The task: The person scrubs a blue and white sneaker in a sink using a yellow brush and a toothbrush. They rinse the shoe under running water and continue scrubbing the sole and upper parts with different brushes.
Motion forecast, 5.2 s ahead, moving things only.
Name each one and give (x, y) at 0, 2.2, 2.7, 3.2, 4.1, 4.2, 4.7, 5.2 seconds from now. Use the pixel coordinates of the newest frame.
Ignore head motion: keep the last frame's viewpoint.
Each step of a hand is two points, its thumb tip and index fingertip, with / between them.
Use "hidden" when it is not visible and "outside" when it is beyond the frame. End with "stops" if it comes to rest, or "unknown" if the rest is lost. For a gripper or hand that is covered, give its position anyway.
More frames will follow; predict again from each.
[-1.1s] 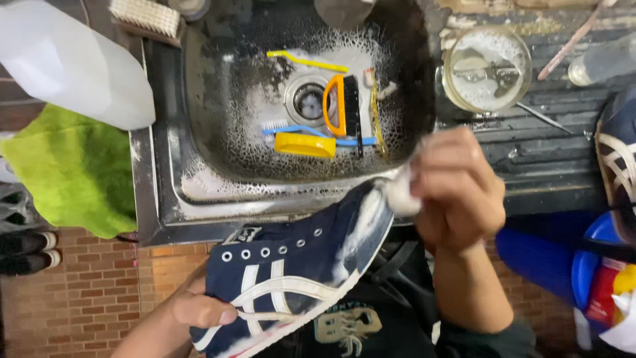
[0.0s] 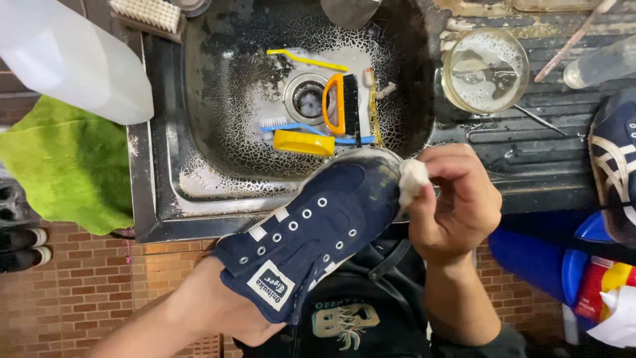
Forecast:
navy and white sneaker: (313, 234) (286, 253) (283, 252) (295, 255) (304, 257) (301, 247) (303, 240) (310, 241)
small white sponge: (412, 181) (393, 203) (421, 209) (397, 187) (411, 167) (385, 175) (357, 179) (354, 184)
left hand: (292, 311)/(322, 268) (201, 293)/(272, 258) (334, 128)/(464, 104) unknown
right hand: (426, 189)/(424, 181) (403, 209)/(416, 206) (416, 209)/(429, 209) (405, 194)/(406, 195) (424, 175)/(418, 170) (407, 188)/(396, 184) (372, 185)/(362, 186) (366, 188)/(357, 191)

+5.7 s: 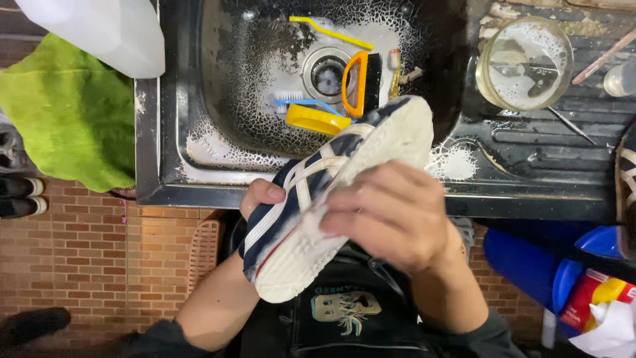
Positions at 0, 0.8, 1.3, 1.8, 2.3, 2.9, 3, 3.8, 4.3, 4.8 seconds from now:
navy and white sneaker: (333, 194) (354, 166) (358, 166) (344, 187) (340, 186) (330, 191) (326, 191) (297, 12) outside outside
small white sponge: (316, 219) (296, 263) (397, 186) (440, 146) (379, 186) (417, 136) (394, 163) hidden hidden hidden
left hand: (284, 199)/(334, 180) (304, 174)/(347, 161) (297, 180)/(346, 151) (274, 207)/(328, 180) (279, 206)/(328, 184) (270, 212)/(318, 185) (266, 216)/(313, 189) (317, 70)/(322, 66) (341, 61)/(349, 10) (344, 55)/outside
right hand: (348, 213)/(338, 215) (332, 269)/(314, 256) (420, 203)/(407, 198) (462, 169)/(434, 170) (410, 187)/(390, 188) (441, 137)/(428, 145) (419, 154)/(407, 160) outside outside (354, 37)/(367, 47)

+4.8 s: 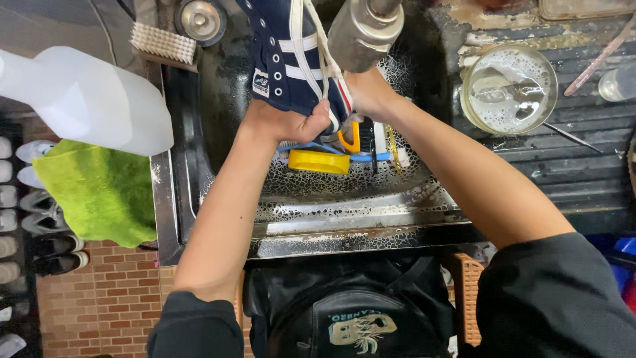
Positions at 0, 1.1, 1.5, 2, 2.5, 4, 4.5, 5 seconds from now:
navy and white sneaker: (293, 55) (288, 47) (289, 46) (314, 94) (324, 138) (278, 135) (302, 84) (284, 58)
left hand: (327, 113)/(323, 63) (323, 110)/(322, 61) (325, 101)/(324, 57) (353, 89)/(338, 100) (303, 137)/(328, 136) (246, 159)/(274, 135) (337, 134)/(332, 96) (329, 102)/(326, 75)
right hand: (334, 94)/(347, 103) (348, 87)/(339, 99) (357, 86)/(358, 103) (365, 100)/(333, 103) (336, 78)/(325, 83) (331, 67)/(330, 96) (330, 69)/(321, 77) (353, 87)/(364, 95)

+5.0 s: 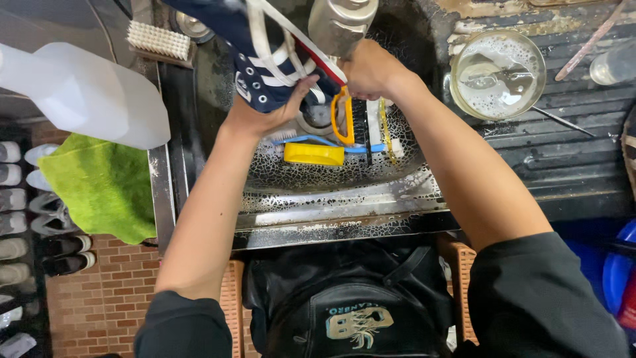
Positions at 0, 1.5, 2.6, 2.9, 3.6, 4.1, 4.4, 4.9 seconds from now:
navy and white sneaker: (268, 45) (245, 85) (238, 105) (255, 113) (279, 96) (293, 136) (304, 137) (288, 132)
black toothbrush: (368, 134) (368, 134) (371, 89) (455, 71) (413, 87) (367, 147) (338, 146) (350, 137)
left hand: (314, 88)/(310, 61) (234, 134)/(233, 81) (237, 158)/(229, 97) (248, 170)/(259, 121) (270, 151)/(282, 127) (291, 191)/(293, 153) (301, 194)/(300, 154) (300, 190)/(287, 152)
right hand: (339, 74)/(350, 82) (442, 83)/(396, 39) (383, 113)/(393, 111) (482, 96)/(480, 81) (439, 102)/(436, 103) (372, 123)/(396, 160) (349, 113)/(368, 151) (367, 104)/(378, 142)

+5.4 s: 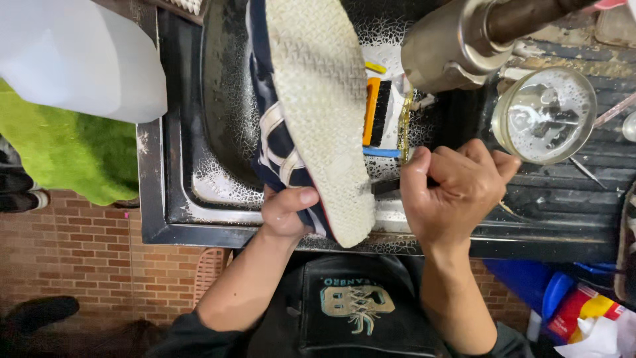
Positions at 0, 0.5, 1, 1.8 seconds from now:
navy and white sneaker: (313, 114) (299, 103) (319, 131) (292, 113)
black toothbrush: (396, 185) (399, 164) (412, 132) (378, 178)
left hand: (309, 199)/(302, 138) (330, 210)/(311, 150) (292, 186)/(311, 150) (324, 211)/(293, 149)
right hand: (429, 156)/(432, 205) (419, 141)/(410, 194) (431, 112)/(433, 150) (396, 151)/(403, 207)

